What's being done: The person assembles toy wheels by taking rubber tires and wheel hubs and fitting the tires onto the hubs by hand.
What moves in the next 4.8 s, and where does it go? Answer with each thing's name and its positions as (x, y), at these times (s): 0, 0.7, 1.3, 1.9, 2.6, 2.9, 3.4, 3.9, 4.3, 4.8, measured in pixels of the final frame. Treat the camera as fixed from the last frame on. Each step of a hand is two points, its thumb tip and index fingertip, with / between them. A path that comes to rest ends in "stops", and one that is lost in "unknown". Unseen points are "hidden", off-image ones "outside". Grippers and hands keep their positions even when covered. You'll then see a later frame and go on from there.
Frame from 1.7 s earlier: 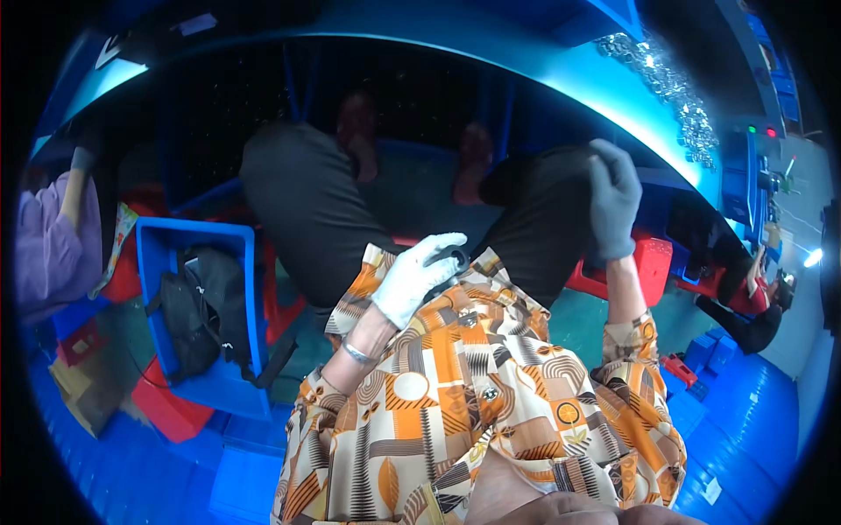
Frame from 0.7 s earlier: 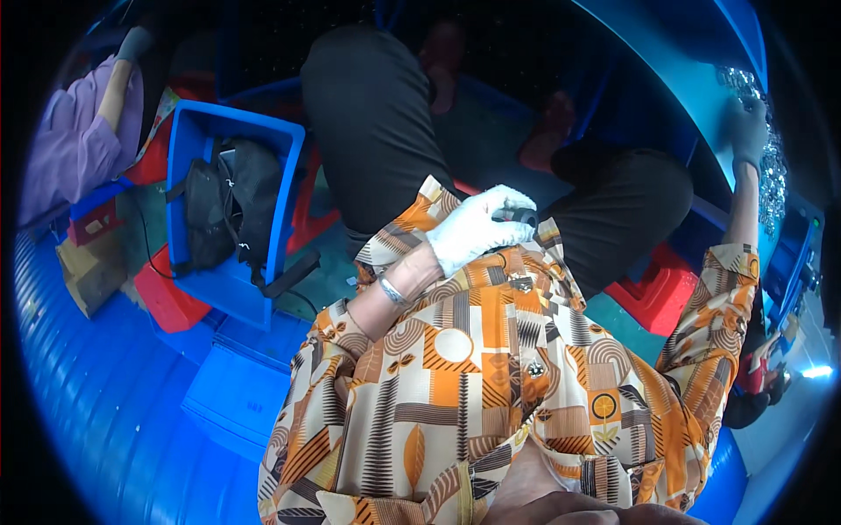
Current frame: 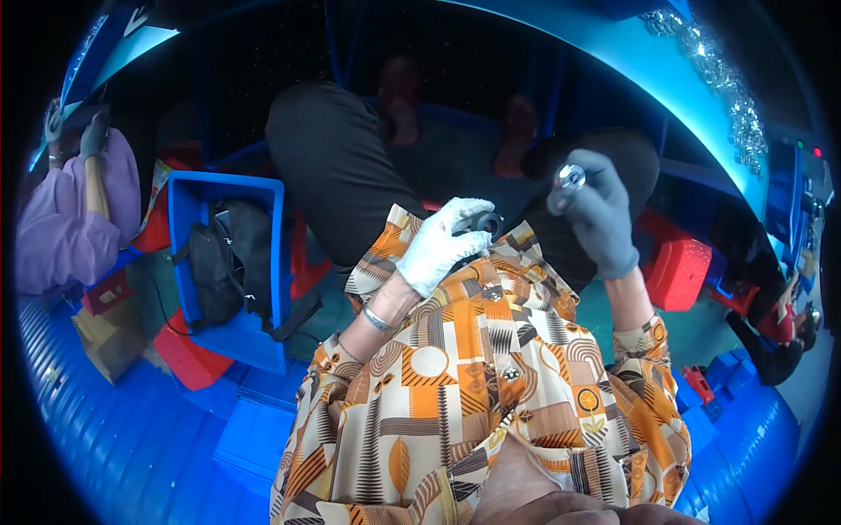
black rubber toy tire: (488, 224) (489, 221) (502, 215) (479, 216) (440, 214) (441, 216) (468, 209) (475, 206) (473, 202) (487, 203)
chrome wheel hub: (570, 177) (538, 202) (512, 222) hidden hidden hidden hidden hidden hidden hidden
left hand: (488, 241)/(492, 212) (493, 233)/(489, 221) (503, 234)/(506, 210) (482, 232)/(486, 206) (426, 227)/(432, 201) (428, 227)/(435, 203) (465, 219)/(466, 199) (475, 216)/(470, 208) (472, 206)/(467, 201) (481, 210)/(477, 201)
right hand: (574, 188)/(569, 159) (493, 249)/(501, 227) (513, 228)/(516, 225) (499, 223)/(498, 224) (444, 221)/(444, 209) (446, 217)/(449, 215) (473, 212)/(476, 210) (482, 210)/(481, 206) (480, 201)/(484, 203) (495, 212)/(492, 197)

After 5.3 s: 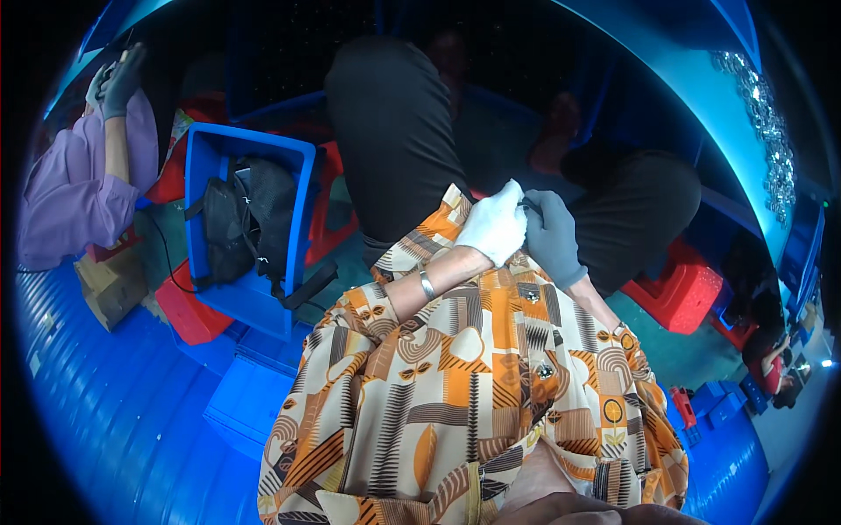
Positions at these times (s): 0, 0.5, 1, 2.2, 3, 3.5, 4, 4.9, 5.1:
black rubber toy tire: (527, 203) (523, 209) (536, 227) (518, 238) (518, 225) (518, 233) hidden hidden hidden
chrome wheel hub: hidden hidden (535, 227) (518, 238) (518, 225) (517, 231) hidden hidden hidden
black rubber toy tire: hidden hidden (505, 245) (489, 255) (491, 246) (490, 252) (494, 228) (507, 217) (517, 214)
left hand: (521, 210)/(515, 200) (516, 212)/(514, 201) (530, 221)/(533, 230) (515, 230)/(517, 235) (510, 224)/(514, 229) (513, 224)/(515, 233) (493, 216)/(508, 206) (498, 202)/(507, 217) (504, 200)/(519, 212)
right hand: (530, 212)/(529, 200) (528, 214)/(528, 200) (526, 251)/(531, 207) (531, 233)/(514, 219) (530, 238)/(525, 212) (514, 252)/(523, 215) (570, 113)/(560, 117) (714, 66)/(723, 70) (720, 77)/(729, 83)

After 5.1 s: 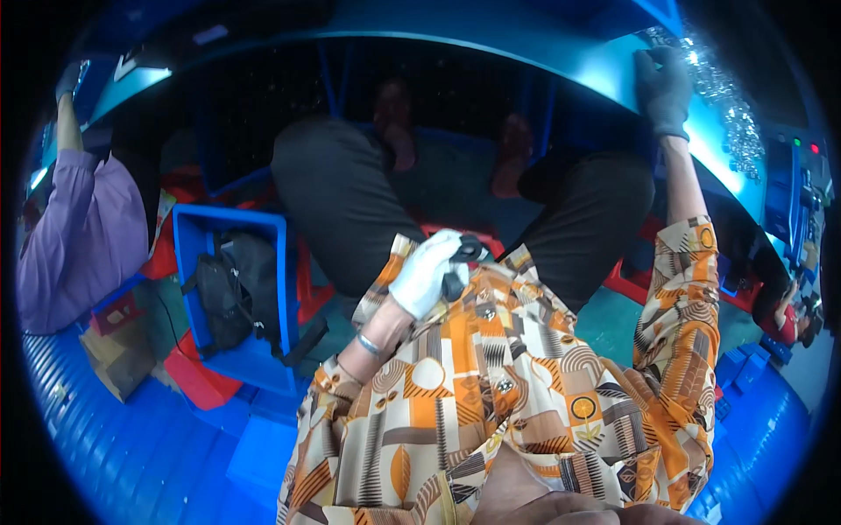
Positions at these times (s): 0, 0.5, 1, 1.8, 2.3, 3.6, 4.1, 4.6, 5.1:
black rubber toy tire: (468, 248) (464, 249) (481, 262) (478, 250) (462, 240) hidden hidden (474, 232) (478, 240)
chrome wheel hub: hidden (477, 252) (489, 266) (484, 246) (467, 238) hidden hidden hidden (475, 240)
left hand: (452, 238)/(470, 246) (460, 242)/(468, 246) (477, 250)/(486, 245) (473, 240)/(474, 238) (471, 251)/(465, 238) (490, 238)/(484, 229) (486, 228)/(485, 221) (470, 240)/(468, 232) (471, 241)/(473, 239)
right hand: (641, 53)/(653, 55) (476, 266)/(479, 246) (483, 276)/(486, 259) (491, 253)/(483, 241) (477, 243)/(468, 234) (490, 224)/(490, 223) (492, 222)/(485, 214) (480, 240)/(476, 226) (487, 246)/(481, 222)

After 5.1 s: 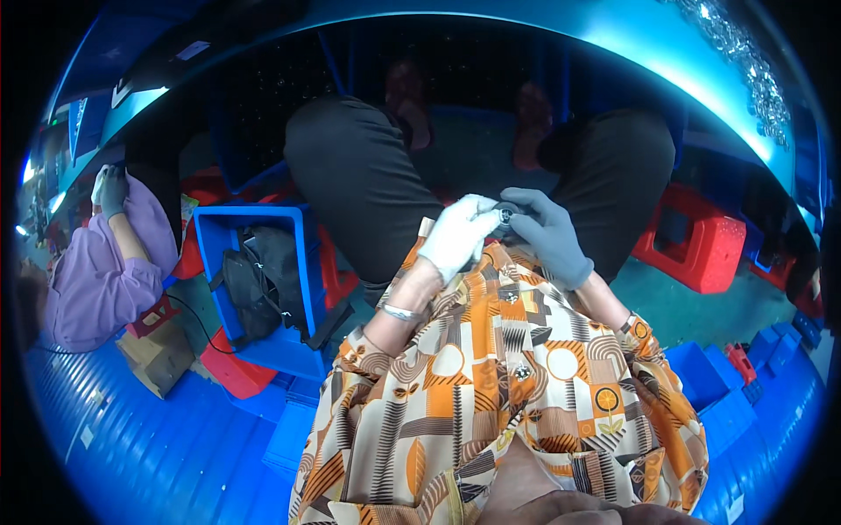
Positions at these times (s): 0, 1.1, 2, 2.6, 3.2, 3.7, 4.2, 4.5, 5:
chrome wheel hub: (503, 215) (509, 231) (511, 235) hidden hidden hidden hidden hidden hidden
black rubber toy tire: hidden hidden hidden (467, 248) (468, 229) (471, 216) (473, 203) (472, 206) (497, 184)
left hand: (499, 216)/(502, 214) (493, 224)/(504, 235) (501, 234)/(500, 228) (444, 192)/(469, 196) (441, 173)/(479, 186) (474, 205)/(479, 194) (474, 215)/(473, 204) (476, 220)/(477, 205) (498, 202)/(499, 181)
right hand: (516, 221)/(509, 196) (506, 250)/(505, 212) (516, 224)/(510, 237) (532, 131)/(524, 129) (467, 246)/(469, 217) (475, 232)/(493, 195) (669, 57)/(680, 48) (660, 13)/(668, 7) (622, 128)/(602, 106)

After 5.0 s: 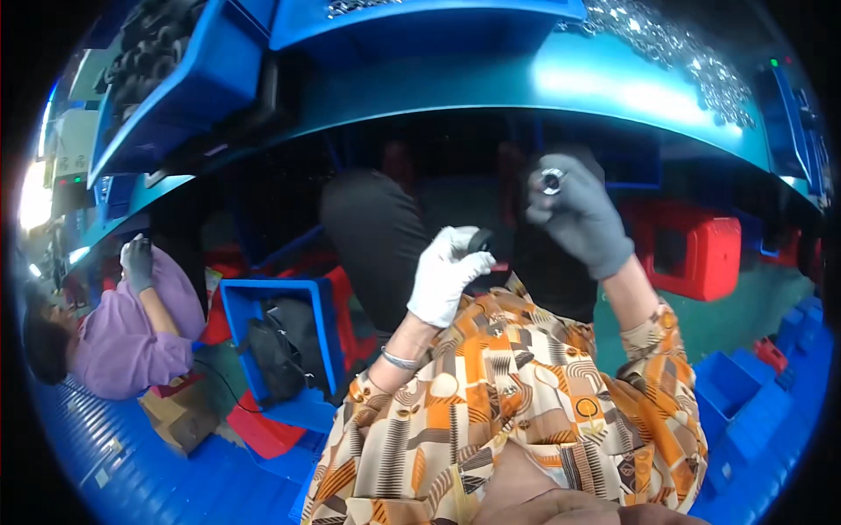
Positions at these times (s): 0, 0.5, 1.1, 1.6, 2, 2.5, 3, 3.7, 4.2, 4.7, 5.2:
black rubber toy tire: (480, 243) (498, 245) (502, 244) (506, 242) (494, 240) (491, 246) (478, 255) (473, 250) (470, 244) (472, 249) (470, 242)
chrome wheel hub: (551, 181) (511, 256) (509, 250) hidden hidden hidden hidden hidden hidden hidden hidden
left hand: (482, 258)/(481, 240) (502, 263)/(499, 248) (508, 256)/(503, 250) (509, 255)/(508, 239) (491, 260)/(489, 233) (487, 258)/(483, 234) (478, 266)/(476, 248) (470, 258)/(473, 243) (470, 251)/(470, 239) (466, 252)/(467, 241) (468, 248)/(466, 232)
right hand: (570, 176)/(552, 160) (515, 266)/(514, 245) (520, 263)/(515, 243) (517, 263)/(513, 245) (503, 259)/(503, 245) (497, 253)/(498, 237) (484, 256)/(486, 248) (477, 249)/(478, 246) (480, 248)/(481, 241) stops

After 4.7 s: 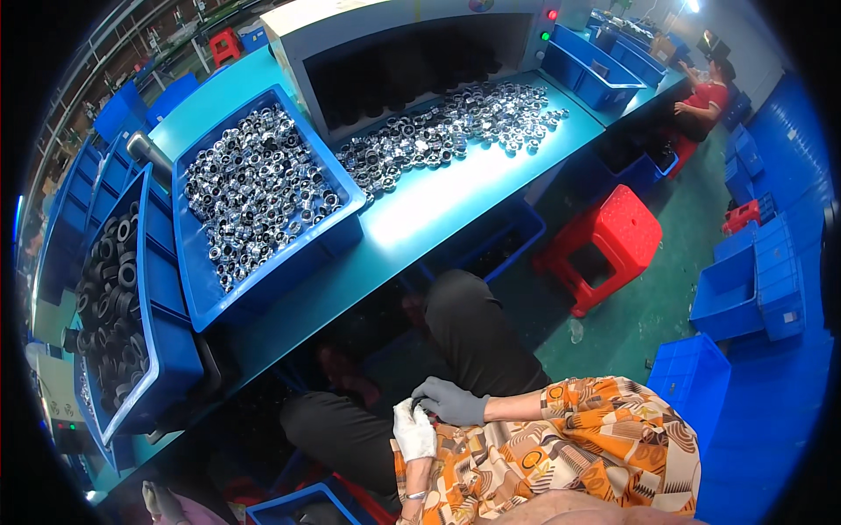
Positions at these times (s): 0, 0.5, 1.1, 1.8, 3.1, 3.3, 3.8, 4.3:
right hand: (423, 404)/(417, 398) (421, 405)/(413, 394) (424, 408)/(415, 396) (430, 413)/(419, 402) (425, 403)/(427, 398) (429, 401)/(419, 386) (432, 417)/(412, 393) (426, 423)/(410, 395)

